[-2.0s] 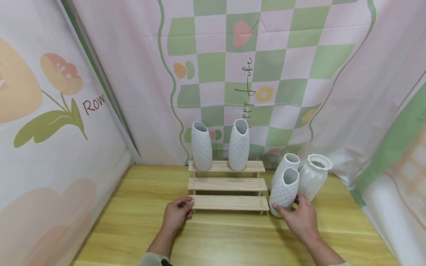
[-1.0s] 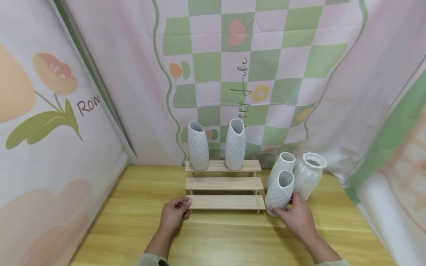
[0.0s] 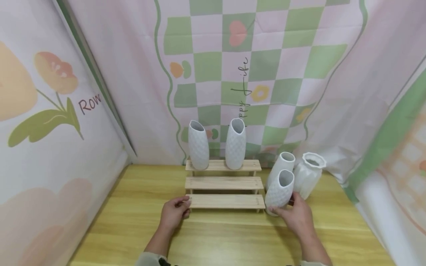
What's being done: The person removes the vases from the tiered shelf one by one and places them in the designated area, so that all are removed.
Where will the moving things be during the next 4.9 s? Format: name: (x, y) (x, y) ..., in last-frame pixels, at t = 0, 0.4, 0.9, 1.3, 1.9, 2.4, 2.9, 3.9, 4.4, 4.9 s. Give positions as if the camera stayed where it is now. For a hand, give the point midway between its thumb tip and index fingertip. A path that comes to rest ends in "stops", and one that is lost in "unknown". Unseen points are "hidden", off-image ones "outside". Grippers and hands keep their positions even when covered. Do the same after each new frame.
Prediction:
right hand: (286, 200) (287, 200) (292, 199) (292, 196) (282, 191) (273, 190) (262, 187) (248, 171) (247, 162) (246, 155)

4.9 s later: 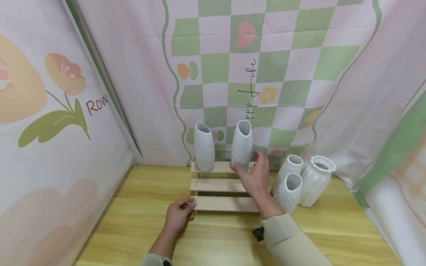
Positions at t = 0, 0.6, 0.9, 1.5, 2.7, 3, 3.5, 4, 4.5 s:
white diamond-textured vase: (242, 146) (242, 144) (242, 144) (242, 145) (245, 159) (245, 166) (245, 170) (246, 174) (248, 179)
right hand: (253, 157) (249, 150) (248, 150) (248, 151) (250, 166) (250, 172) (251, 176) (252, 181) (255, 185)

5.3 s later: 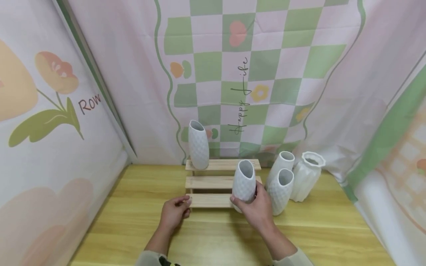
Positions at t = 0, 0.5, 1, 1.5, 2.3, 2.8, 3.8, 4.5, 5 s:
white diamond-textured vase: (244, 184) (247, 189) (254, 193) (259, 199) (269, 205) (280, 208) (297, 210) (304, 206) (306, 203)
right hand: (251, 189) (254, 194) (260, 199) (265, 204) (275, 210) (285, 215) (303, 216) (310, 212) (312, 208)

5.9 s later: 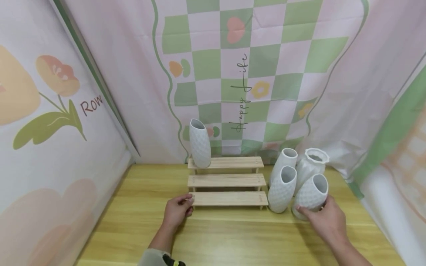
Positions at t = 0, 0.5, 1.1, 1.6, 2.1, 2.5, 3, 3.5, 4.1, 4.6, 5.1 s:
right hand: (317, 202) (317, 200) (316, 201) (316, 201) (317, 202) (316, 202) (320, 201) (324, 210) (314, 215) (301, 216) (293, 215)

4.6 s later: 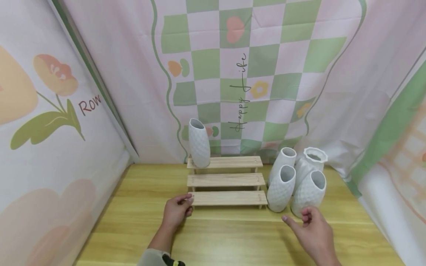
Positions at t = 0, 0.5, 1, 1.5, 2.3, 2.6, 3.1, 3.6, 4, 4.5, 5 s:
right hand: (300, 214) (292, 214) (281, 210) (269, 206) (249, 196) (245, 192) (238, 184) (231, 179) (229, 175) (225, 169) (219, 161)

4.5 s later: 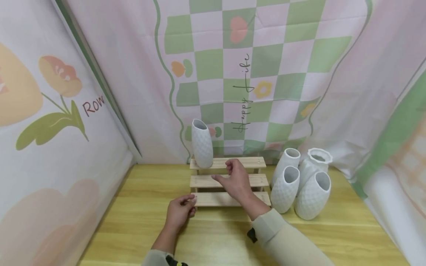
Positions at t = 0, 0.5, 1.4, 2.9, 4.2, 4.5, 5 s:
white diamond-textured vase: (202, 143) (202, 143) (202, 143) (210, 146) (220, 154) (223, 158) (225, 162)
right hand: (228, 170) (221, 162) (210, 150) (217, 153) (227, 162) (231, 165) (233, 170)

